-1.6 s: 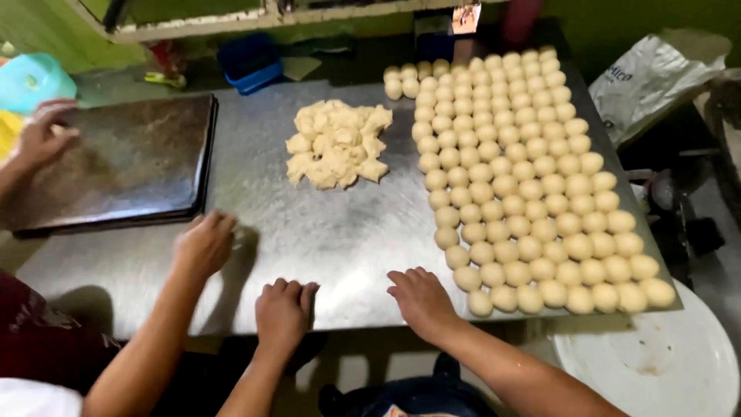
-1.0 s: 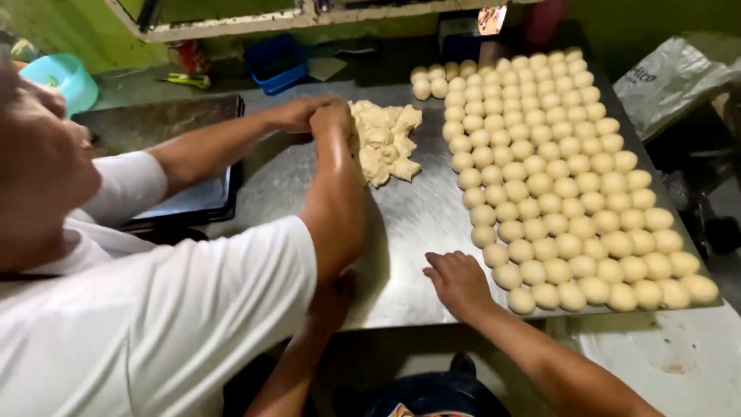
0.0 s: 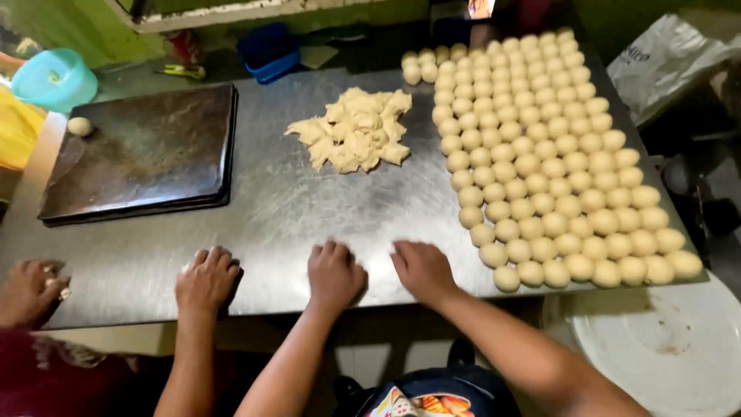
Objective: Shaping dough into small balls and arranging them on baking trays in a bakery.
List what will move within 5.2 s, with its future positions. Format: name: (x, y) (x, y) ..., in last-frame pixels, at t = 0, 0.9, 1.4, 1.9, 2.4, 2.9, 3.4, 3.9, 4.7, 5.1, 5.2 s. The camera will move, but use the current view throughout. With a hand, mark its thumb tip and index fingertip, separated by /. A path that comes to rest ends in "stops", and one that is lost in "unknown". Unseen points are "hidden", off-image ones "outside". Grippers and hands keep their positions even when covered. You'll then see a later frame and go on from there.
small dough ball: (336, 269) (350, 265) (370, 275) (423, 90) (411, 95) stops
small dough ball: (419, 264) (406, 252) (392, 263) (441, 93) (429, 92) stops
small dough ball: hidden hidden hidden hidden hidden hidden hidden hidden (250, 245) (246, 317) (294, 321)
left hand: (351, 262)/(345, 264) (353, 290)/(347, 257) (372, 197)/(364, 175) (400, 107)/(397, 95) (320, 139)/(309, 129) (342, 226)/(334, 213) (341, 168)/(336, 156) (324, 151)/(313, 139) (244, 252)/(226, 256) (240, 325)/(223, 339) (286, 328)/(275, 338)
right hand: (394, 253)/(395, 244) (401, 272)/(392, 248) (378, 279)/(363, 267) (427, 89)/(418, 62) (408, 95)/(410, 83) (374, 186)/(376, 169) (355, 170)/(353, 151) (331, 131)/(329, 129) (300, 211)/(296, 205) (324, 297)/(314, 261) (330, 274)/(319, 237)

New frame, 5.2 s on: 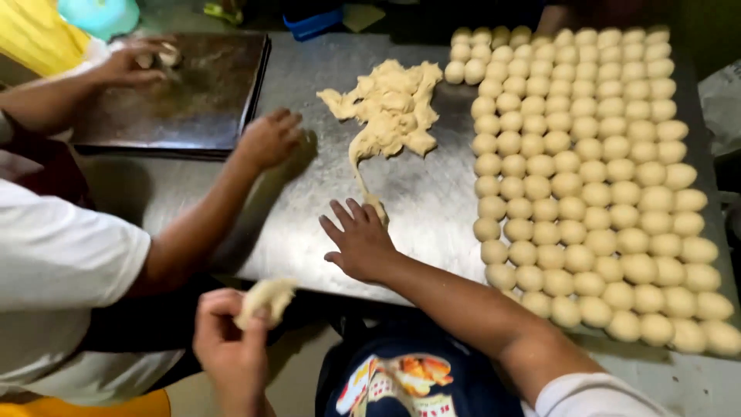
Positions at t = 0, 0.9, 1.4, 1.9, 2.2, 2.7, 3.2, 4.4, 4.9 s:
small dough ball: (267, 301) (298, 396) (331, 262) (335, 251) (338, 228) (322, 231) (309, 250) (319, 224) (309, 233)
small dough ball: hidden hidden (446, 263) (428, 258) (425, 241) (432, 242) (449, 258) (435, 228) (456, 241)
left hand: (258, 307)/(244, 315) (320, 338)/(328, 360) (355, 254)/(346, 249) (362, 234)/(348, 242) (371, 208)/(351, 217) (348, 213)/(337, 219) (340, 228)/(327, 236) (343, 210)/(332, 218) (323, 232)/(317, 227)
right hand: (327, 252)/(322, 212) (317, 391)/(295, 397) (421, 253)/(430, 251) (401, 247)/(405, 247) (411, 219)/(409, 207) (412, 220)/(416, 210) (424, 237)/(424, 229) (408, 210)/(415, 208) (422, 228)/(428, 221)

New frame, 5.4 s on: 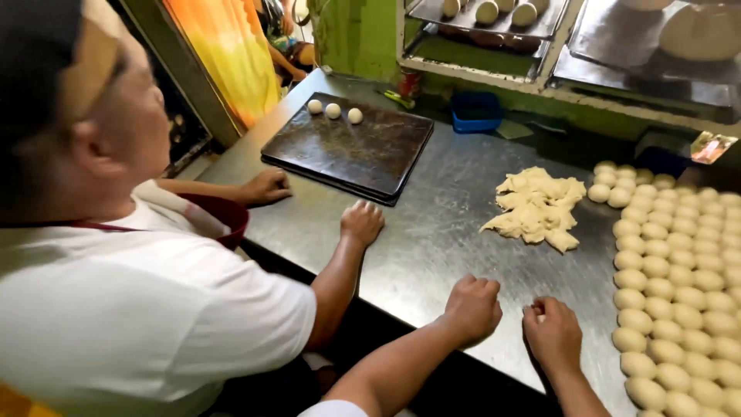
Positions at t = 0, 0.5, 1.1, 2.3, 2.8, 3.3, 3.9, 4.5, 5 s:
large lump of dough: (536, 207) (536, 207) (536, 207) (539, 193) (461, 236) (461, 236) (459, 232) (458, 222) (452, 234)
small dough ball: (476, 305) (527, 330) (526, 328) (588, 202) stops
small dough ball: (548, 323) (548, 332) (554, 330) (610, 208) stops
left hand: (494, 301)/(492, 295) (526, 341)/(522, 319) (532, 265)/(518, 222) (601, 156)/(588, 138) (491, 319)/(482, 290) (478, 351)/(480, 334) (484, 312)/(477, 296) (465, 262)/(462, 263) (404, 383)/(414, 370)
right hand: (529, 308)/(535, 304) (546, 346)/(546, 321) (533, 340)/(524, 319) (566, 257)/(544, 230) (519, 283)/(521, 268) (500, 285)/(500, 268) (486, 262)/(487, 246) (469, 251)/(468, 245) (466, 267)/(473, 254)

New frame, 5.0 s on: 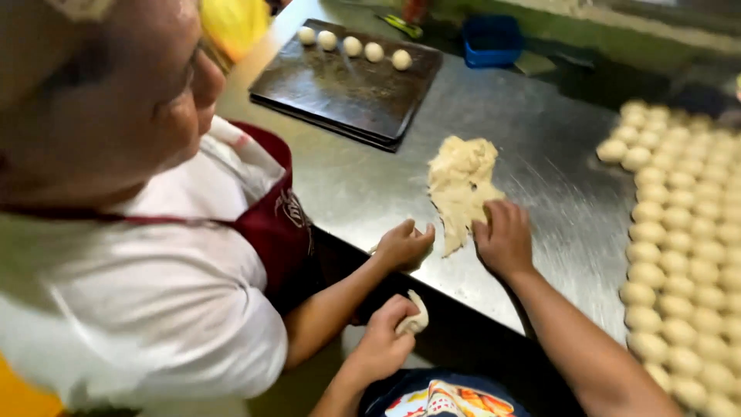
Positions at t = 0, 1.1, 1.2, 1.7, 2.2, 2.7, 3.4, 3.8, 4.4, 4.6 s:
large lump of dough: (463, 185) (469, 179) (464, 172) (461, 164) (450, 172) stops
small dough ball: (413, 315) (444, 236) (434, 230) (376, 325) (486, 272) (481, 251) (474, 253) (471, 235) (475, 220) (450, 264)
small dough ball: hidden hidden hidden hidden (560, 298) (577, 283) (569, 278) (568, 247) (570, 231) (571, 300)
left hand: (408, 337)/(419, 325) (458, 233)/(461, 217) (456, 230)/(455, 222) (373, 326)/(392, 311) (518, 281)/(503, 241) (511, 260)/(505, 243) (509, 258)/(486, 261) (511, 228)/(488, 232) (510, 223)/(491, 227) (481, 257)/(467, 256)
right hand: (477, 221)/(484, 207) (477, 234)/(489, 202) (472, 228)/(482, 199) (453, 187)/(468, 177) (551, 292)/(533, 275) (551, 255)/(562, 235) (547, 263)/(546, 269) (547, 227)/(549, 223) (551, 219)/(554, 218) (550, 270)/(550, 265)

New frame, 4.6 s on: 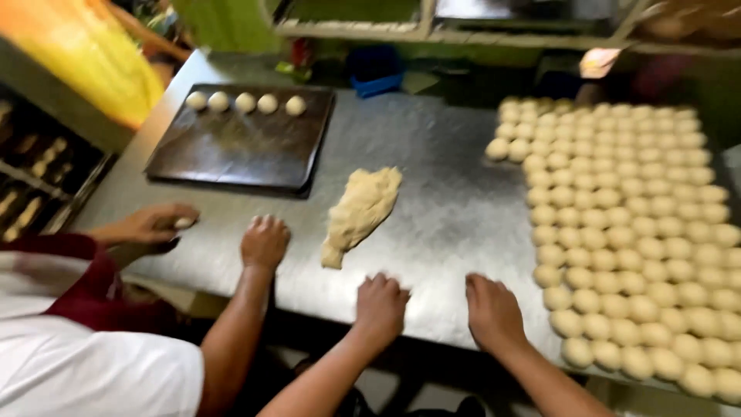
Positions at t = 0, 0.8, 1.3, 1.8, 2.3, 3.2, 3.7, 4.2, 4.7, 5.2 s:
large lump of dough: (362, 210) (362, 210) (362, 210) (362, 210) (362, 210) (362, 210) (362, 210) (362, 210) (355, 195) (402, 259)
small dough ball: (382, 301) (393, 263) (374, 281) (383, 297) (405, 300) (489, 162) stops
small dough ball: (492, 307) (493, 266) (507, 283) (497, 291) (479, 287) (512, 168) (513, 162) stops
left hand: (407, 286)/(395, 289) (419, 254)/(408, 258) (393, 281)/(388, 275) (408, 294)/(402, 288) (424, 302)/(424, 268) (482, 221)/(461, 180) (354, 270)/(355, 256) (315, 265)/(306, 259) (377, 200)/(340, 186) (376, 269)/(365, 253)
right hand: (471, 281)/(471, 274) (470, 251)/(474, 245) (482, 269)/(491, 252) (484, 283)/(487, 273) (472, 300)/(474, 269) (500, 177)/(517, 166) (417, 254)/(426, 225) (386, 161)/(376, 112) (373, 205)/(351, 168) (423, 261)/(421, 232)

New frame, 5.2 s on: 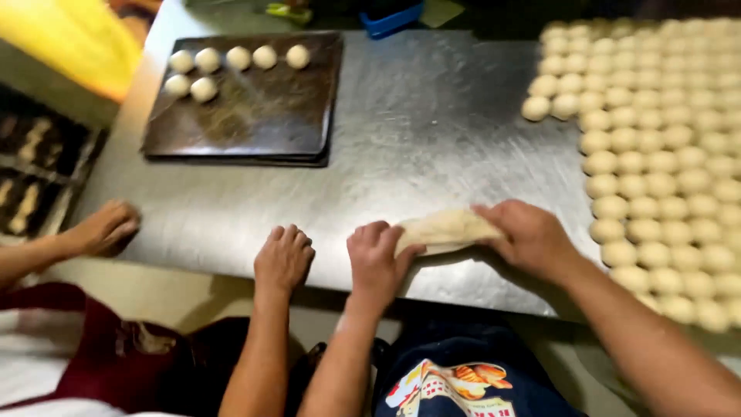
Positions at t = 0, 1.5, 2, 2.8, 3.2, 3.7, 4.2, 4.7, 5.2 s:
large lump of dough: (446, 231) (455, 206) (427, 164) (430, 155) (434, 201) (430, 141) (441, 194) (440, 210) (466, 220)
left hand: (420, 246)/(405, 228) (484, 219)/(459, 179) (442, 141)/(421, 111) (441, 125)/(415, 100) (460, 212)/(448, 182) (464, 103)/(432, 82) (486, 208)/(460, 199) (483, 242)/(468, 221) (484, 215)/(504, 220)
right hand: (475, 234)/(468, 200) (437, 216)/(429, 186) (422, 135)/(426, 109) (448, 125)/(468, 99) (491, 215)/(489, 195) (465, 119)/(470, 96) (497, 228)/(491, 189) (527, 220)/(528, 212) (492, 209)/(455, 190)

